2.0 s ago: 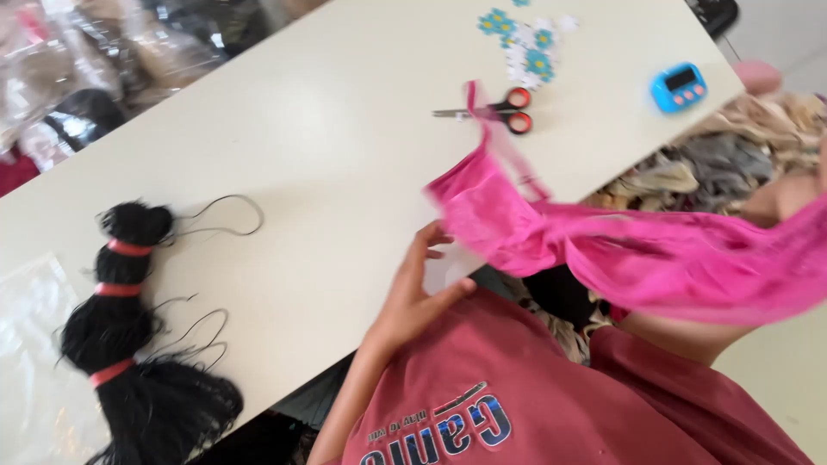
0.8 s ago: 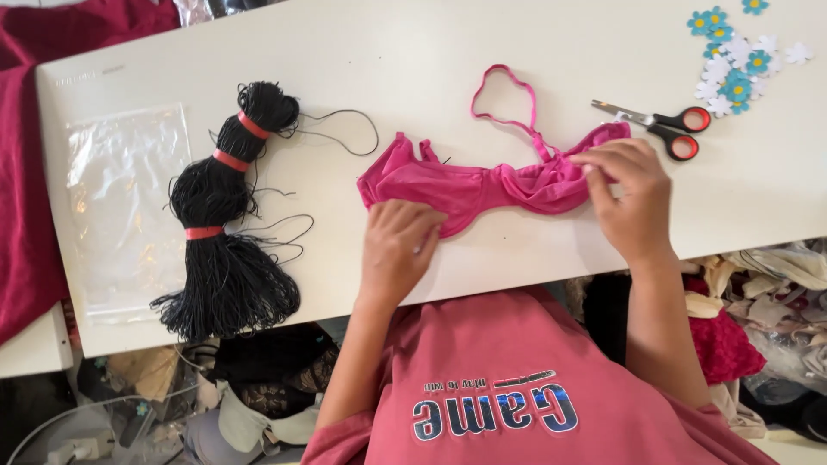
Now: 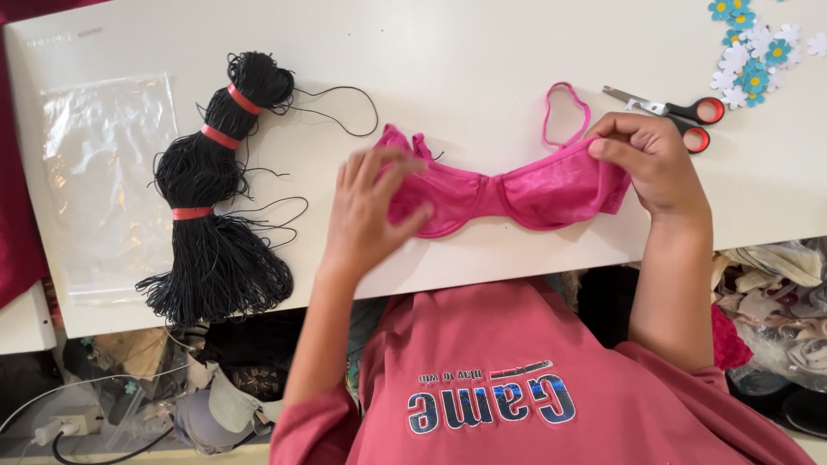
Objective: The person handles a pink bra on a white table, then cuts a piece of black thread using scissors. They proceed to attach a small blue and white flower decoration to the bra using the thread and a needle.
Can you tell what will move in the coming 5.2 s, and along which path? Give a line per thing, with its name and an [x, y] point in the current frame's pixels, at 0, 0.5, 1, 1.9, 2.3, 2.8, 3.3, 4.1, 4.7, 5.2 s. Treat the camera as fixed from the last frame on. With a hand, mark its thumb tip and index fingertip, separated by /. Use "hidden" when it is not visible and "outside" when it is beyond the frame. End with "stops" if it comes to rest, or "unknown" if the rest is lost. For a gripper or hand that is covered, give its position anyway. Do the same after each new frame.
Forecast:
pink bra: [494, 194] [509, 190] [511, 189] [506, 212] [492, 199] [492, 202] [492, 243] [480, 219] [472, 245] [473, 236]
left hand: [424, 203]/[422, 174] [391, 163]/[390, 169] [399, 155]/[394, 158] [372, 158]/[376, 150] [349, 200]/[333, 179] [347, 237]/[351, 228] [309, 225]/[320, 228] [389, 205]/[387, 221] [381, 255]/[390, 250] [386, 239]/[388, 237]
right hand: [589, 144]/[588, 154] [628, 126]/[614, 127] [637, 145]/[627, 141] [619, 139]/[606, 154] [648, 165]/[648, 164] [638, 203]/[637, 200] [671, 203]/[657, 199] [570, 179]/[569, 186] [589, 221]/[584, 220] [581, 187]/[584, 191]

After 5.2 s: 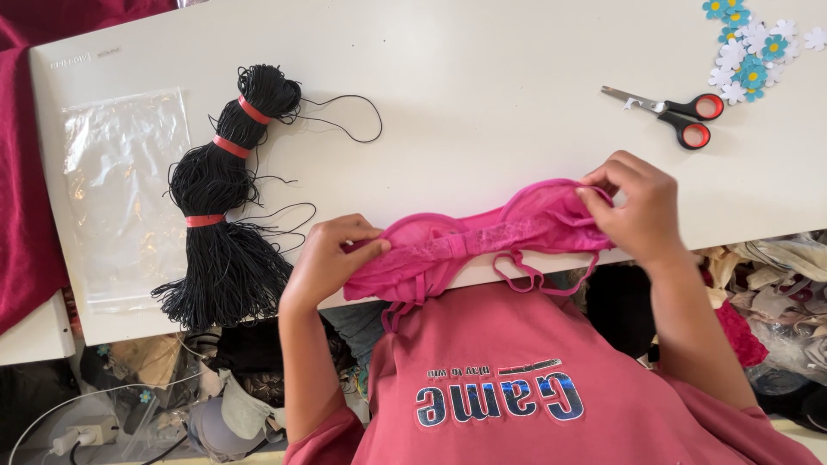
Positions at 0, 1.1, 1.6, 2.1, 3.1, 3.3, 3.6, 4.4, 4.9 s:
pink bra: [476, 239] [495, 249] [488, 229] [459, 143] [468, 206] [474, 199] [472, 195] [476, 193] [465, 194]
left hand: [390, 243]/[392, 242] [522, 200]/[517, 202] [420, 210]/[417, 209] [335, 158]/[339, 164] [406, 125]/[392, 116] [415, 117]/[407, 114] [417, 114]/[410, 108] [423, 111]/[409, 117] [276, 85]/[293, 109]
right hand: [581, 188]/[585, 193] [563, 193]/[569, 199] [579, 181]/[586, 186] [649, 108]/[648, 109] [500, 141]/[495, 137] [429, 141]/[435, 124] [419, 136]/[427, 127] outside [580, 11]/[571, 4]

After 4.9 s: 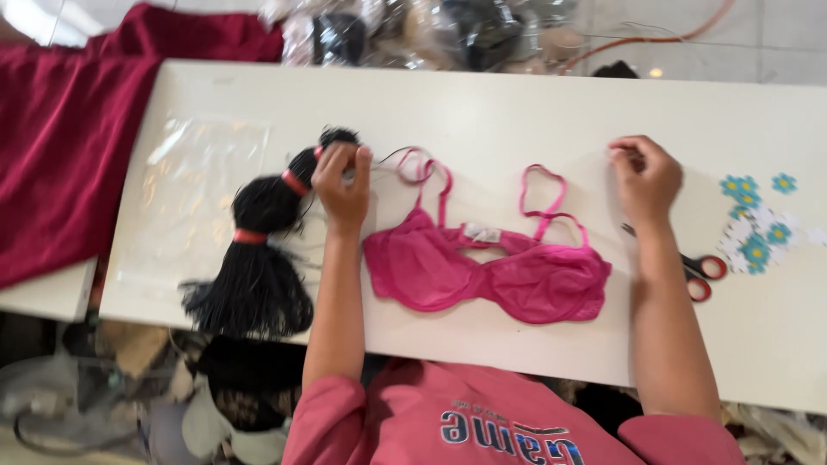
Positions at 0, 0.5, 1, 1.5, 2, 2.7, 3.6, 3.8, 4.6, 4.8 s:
bundle of black thread with red bands: [264, 222] [264, 222] [264, 222] [264, 222] [261, 221] [366, 177] [395, 184] [396, 185] [388, 180] [350, 175]
single strand of black thread: hidden hidden hidden hidden hidden hidden hidden [532, 170] [624, 145] [639, 139]
left hand: [363, 147]/[368, 167] [244, 239]/[266, 220] [296, 225]/[295, 216] [318, 206]/[319, 204] [276, 190]/[276, 175] [447, 151]/[428, 113] [485, 167]/[470, 134] [489, 171]/[476, 138] [482, 161]/[465, 130] [426, 133]/[407, 106]
right hand: [618, 154]/[612, 147] [617, 152]/[607, 146] [614, 154]/[603, 149] [615, 154]/[604, 151] [615, 153]/[604, 149] [579, 159]/[570, 152] [535, 171]/[535, 165] [533, 173]/[533, 170] [732, 140]/[738, 141] [805, 153]/[801, 161]

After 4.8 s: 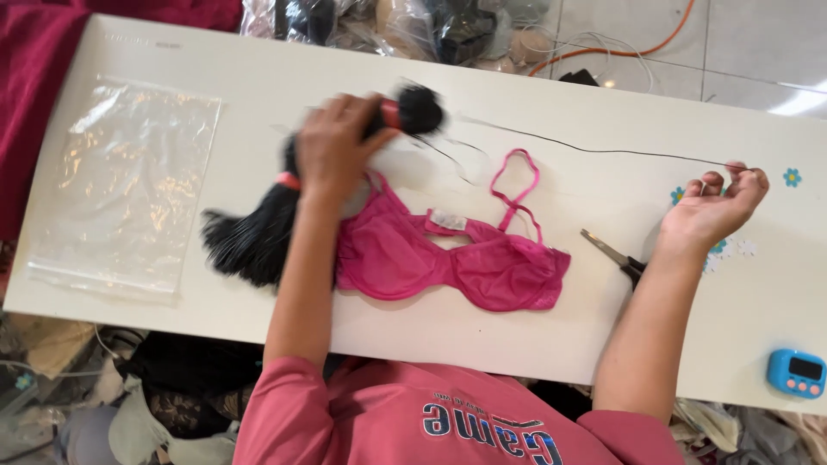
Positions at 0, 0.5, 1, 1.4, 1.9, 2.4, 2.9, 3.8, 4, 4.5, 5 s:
bundle of black thread with red bands: [310, 168] [214, 191] [241, 194] stops
scissors with black and red handles: [623, 261] [623, 261] [623, 261] [623, 261] [631, 268] [648, 252] [599, 161] [539, 186] [539, 186] [536, 187] [559, 172]
single strand of black thread: [601, 150] [584, 143] [510, 122] [483, 140] [494, 142] [492, 141] [503, 133] [525, 129] [519, 131] [525, 139] [532, 151]
left hand: [395, 129]/[375, 98] [260, 113]/[217, 99] [377, 188]/[348, 138] [527, 210]/[533, 190] [475, 155]/[482, 172] [474, 155]/[485, 167] [537, 180]/[532, 175] [512, 132]/[514, 134] [519, 142]/[517, 142] [527, 140]/[523, 141] [516, 132]/[520, 132]
right hand: [746, 176]/[742, 183] [718, 167]/[711, 168] [571, 168]/[567, 170] [571, 170]/[566, 172] [650, 286]/[651, 279] [661, 281]/[664, 258] [558, 173]/[579, 161] [519, 208]/[531, 200] [520, 211]/[529, 204] [518, 208]/[528, 204] [533, 192]/[539, 196]

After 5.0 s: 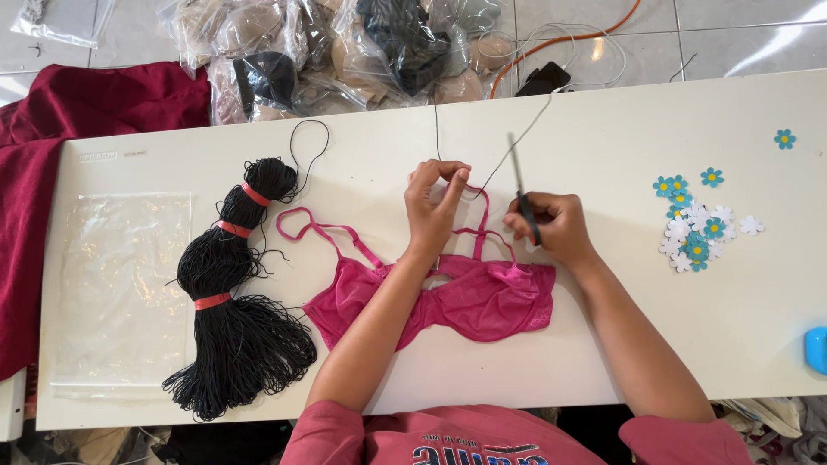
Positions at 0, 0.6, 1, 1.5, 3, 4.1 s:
scissors with black and red handles: [522, 194] [508, 216] [506, 217] [504, 227] [505, 218] [548, 197]
single strand of black thread: [486, 183] [481, 171] [491, 185] [492, 188] [487, 159] [431, 170]
left hand: [465, 169]/[470, 167] [466, 170]/[473, 173] [484, 182]/[471, 170] [488, 188]/[479, 152] [507, 211]/[511, 208] [416, 194]/[421, 179]
right hand: [499, 221]/[508, 221] [495, 245]/[505, 238] [490, 246]/[499, 246] [487, 253]/[503, 261] [493, 256]/[494, 255] [556, 222]/[564, 201]

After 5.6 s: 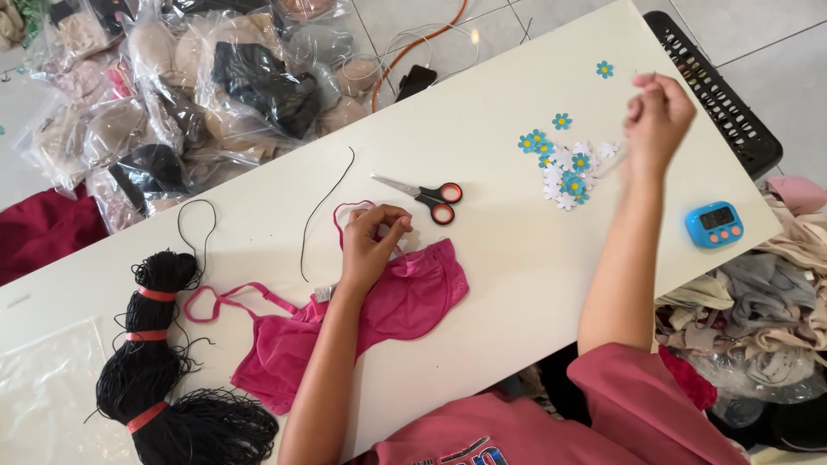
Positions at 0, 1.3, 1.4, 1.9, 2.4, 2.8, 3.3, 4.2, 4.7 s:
small blue flower decoration: [580, 161] [511, 156] [462, 186] [409, 221] [400, 213] stops
left hand: [408, 219]/[408, 222] [411, 223]/[409, 217] [410, 223]/[407, 215] [403, 219]/[401, 211] stops
right hand: [645, 95]/[632, 88] [504, 171]/[507, 161] [457, 203]/[462, 189] [399, 212]/[406, 214] [408, 197]/[411, 205] [410, 205]/[409, 207] [412, 205]/[414, 210] stops

